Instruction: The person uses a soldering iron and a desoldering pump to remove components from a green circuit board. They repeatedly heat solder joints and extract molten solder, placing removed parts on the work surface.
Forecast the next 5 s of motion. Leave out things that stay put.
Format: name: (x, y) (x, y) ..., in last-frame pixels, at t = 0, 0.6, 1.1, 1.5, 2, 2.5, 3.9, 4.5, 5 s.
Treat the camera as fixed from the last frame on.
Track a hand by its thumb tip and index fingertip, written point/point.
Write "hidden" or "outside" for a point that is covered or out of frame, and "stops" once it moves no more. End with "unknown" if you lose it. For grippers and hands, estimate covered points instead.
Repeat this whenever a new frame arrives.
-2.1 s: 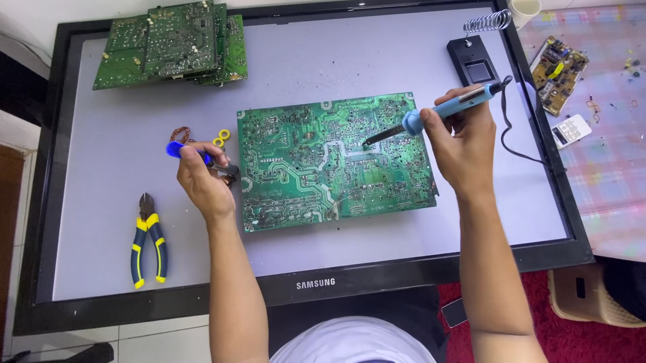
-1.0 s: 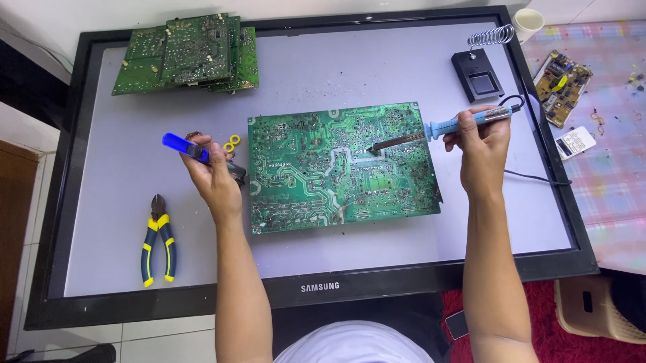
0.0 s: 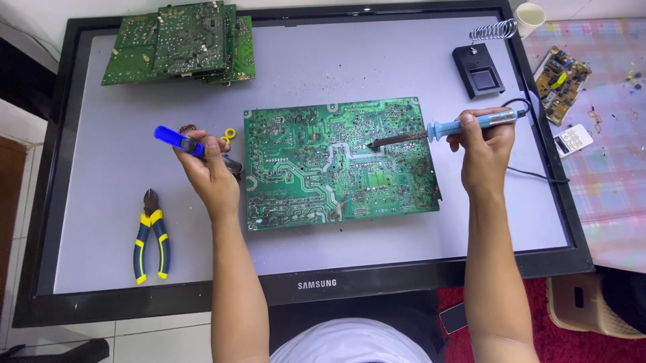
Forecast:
light blue soldering iron: (446, 129) (445, 123) (443, 118) (442, 116) (431, 102) (416, 99) (441, 120) (438, 122) (476, 133)
blue and grey desoldering pump: (200, 150) (198, 150) (197, 150) (197, 149) (197, 151) (197, 152) (321, 109) (345, 110) (353, 110)
left hand: (207, 138)/(204, 136) (205, 140)/(202, 137) (203, 141)/(200, 137) (203, 141)/(200, 137) (203, 141)/(200, 138) (203, 142)/(199, 138) (336, 105)/(332, 92) (358, 103)/(356, 93) (370, 110)/(367, 99)
right hand: (465, 115)/(475, 115) (464, 102)/(474, 103) (461, 98)/(472, 99) (460, 96)/(471, 96) (439, 84)/(451, 78) (410, 92)/(423, 83) (448, 105)/(461, 102) (438, 115)/(450, 106) (494, 119)/(508, 117)

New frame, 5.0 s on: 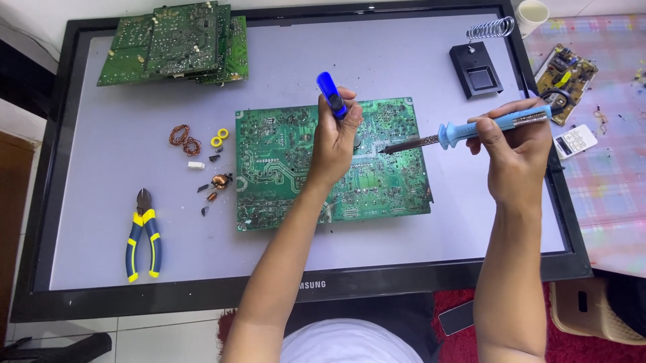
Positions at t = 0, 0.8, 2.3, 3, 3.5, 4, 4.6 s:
light blue soldering iron: (463, 132) (443, 131) (439, 120) (431, 107) (444, 115) (446, 97) (435, 100)
blue and grey desoldering pump: (338, 109) (192, 129) (201, 140) (197, 140) (189, 145) stops
left hand: (355, 109)/(353, 97) (169, 128)/(197, 119) (193, 131)/(211, 129) (206, 129)/(200, 126) (197, 133)/(194, 131) stops
right hand: (481, 117)/(496, 115) (463, 118)/(482, 116) (453, 116)/(465, 105) (439, 92)/(455, 87) (462, 96)/(468, 101) (458, 75)/(475, 73) (448, 79)/(463, 77)

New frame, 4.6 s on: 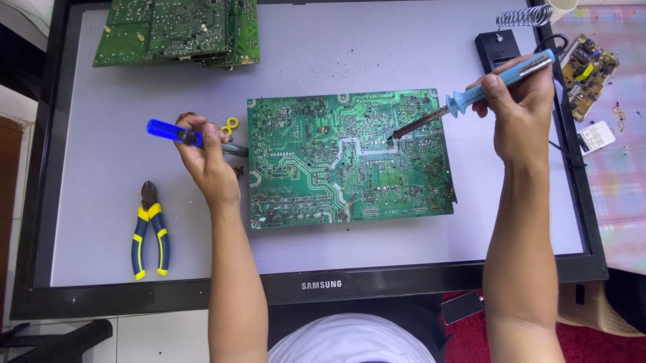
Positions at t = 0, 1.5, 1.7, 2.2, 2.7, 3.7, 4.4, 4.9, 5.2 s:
light blue soldering iron: (469, 97) (472, 128) (478, 127) (473, 128) (478, 127) (468, 123) (462, 118) (460, 129) (461, 121)
blue and grey desoldering pump: (199, 139) (198, 140) (198, 140) (198, 140) (198, 140) (209, 140) (211, 150) (211, 139) (207, 140)
left hand: (205, 129)/(203, 125) (205, 129)/(203, 125) (205, 128)/(203, 126) (206, 129)/(202, 125) (206, 129)/(203, 126) (193, 135)/(211, 119) (167, 149)/(221, 148) (218, 126)/(215, 121) (214, 127)/(209, 121)
right hand: (486, 75)/(503, 74) (498, 114)/(509, 116) (504, 115)/(515, 116) (501, 116)/(511, 118) (505, 114)/(514, 116) (469, 112)/(493, 107) (462, 107)/(486, 101) (458, 123)/(477, 116) (461, 109)/(487, 105)

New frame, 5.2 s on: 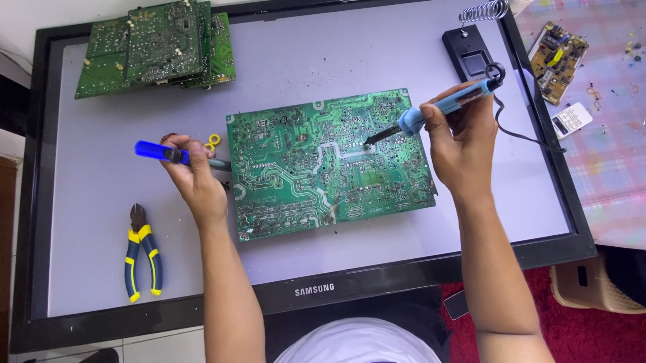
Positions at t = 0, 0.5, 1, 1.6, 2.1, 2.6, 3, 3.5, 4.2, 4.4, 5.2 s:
light blue soldering iron: (425, 115) (444, 111) (439, 102) (421, 89) (419, 92) (443, 111) (464, 111) (461, 117) (434, 126) (431, 126) (426, 129)
blue and grey desoldering pump: (186, 157) (181, 156) (180, 155) (183, 155) (187, 147) (328, 108) (351, 110) (306, 108) (187, 164) (188, 165) (195, 149)
left hand: (192, 145)/(187, 140) (187, 145)/(185, 143) (186, 145)/(184, 142) (191, 145)/(187, 143) (192, 138)/(186, 126) (342, 103)/(342, 98) (369, 111)/(368, 107) (315, 97)/(315, 87) (142, 175)/(196, 161) (143, 168)/(199, 165) (187, 141)/(205, 142)
right hand: (423, 104)/(447, 98) (464, 90)/(474, 96) (454, 79)/(469, 81) (428, 82)/(430, 71) (421, 82)/(432, 71) (454, 98)/(461, 93) (481, 98)/(490, 95) (486, 106)/(501, 105) (453, 106)/(465, 108) stops

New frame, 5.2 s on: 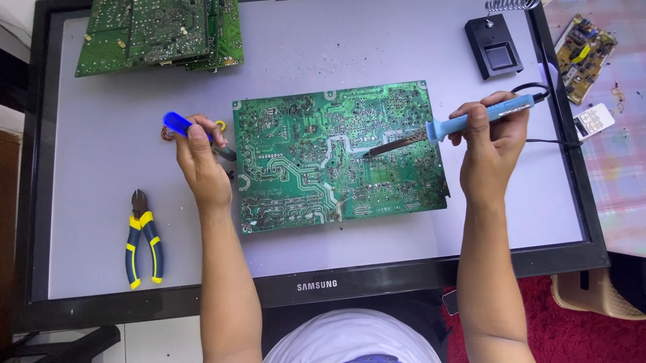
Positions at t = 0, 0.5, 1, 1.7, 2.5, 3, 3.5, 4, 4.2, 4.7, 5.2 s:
light blue soldering iron: (447, 127) (445, 125) (433, 104) (433, 107) (439, 107) (433, 109) (430, 112) (419, 114) (414, 116) (415, 114) (411, 119)
left hand: (193, 128)/(212, 129) (184, 133)/(205, 133) (182, 133)/(204, 132) (182, 133)/(205, 131) (180, 132)/(206, 127) stops
right hand: (479, 106)/(488, 106) (478, 103)/(485, 109) (465, 81)/(475, 88) (465, 87)/(470, 95) (470, 87)/(478, 89) (463, 90)/(472, 91) (453, 95)/(467, 95) (427, 103)/(444, 98) (419, 111)/(433, 105) (420, 110)/(433, 102) (407, 117)/(417, 111)

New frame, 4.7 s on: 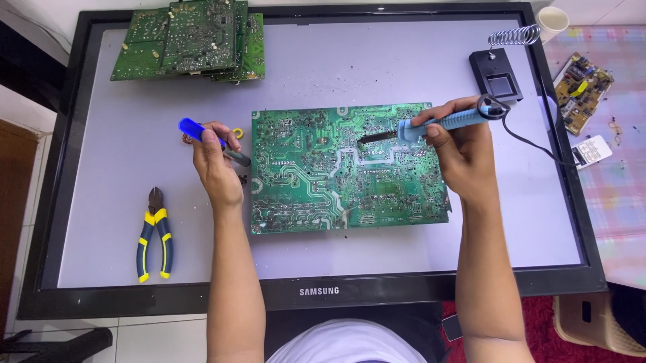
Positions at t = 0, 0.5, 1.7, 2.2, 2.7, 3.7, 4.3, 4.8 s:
light blue soldering iron: (421, 128) (417, 132) (437, 102) (430, 102) (422, 92) (432, 118) (453, 120) (438, 119)
blue and grey desoldering pump: (216, 143) (216, 142) (208, 143) (210, 142) (209, 140) (333, 99) (350, 102) (230, 107)
left hand: (203, 132)/(225, 130) (202, 132)/(225, 130) (195, 134)/(217, 133) (199, 134)/(220, 133) (215, 131)/(211, 125) (346, 94)/(345, 91) (366, 101)/(366, 100) (243, 94)/(239, 89)
right hand: (426, 124)/(438, 118) (413, 130)/(423, 125) (461, 81)/(467, 88) (449, 81)/(456, 85) (430, 71)/(441, 71) (442, 107)/(450, 104) (474, 107)/(479, 106) (457, 106)/(466, 107)

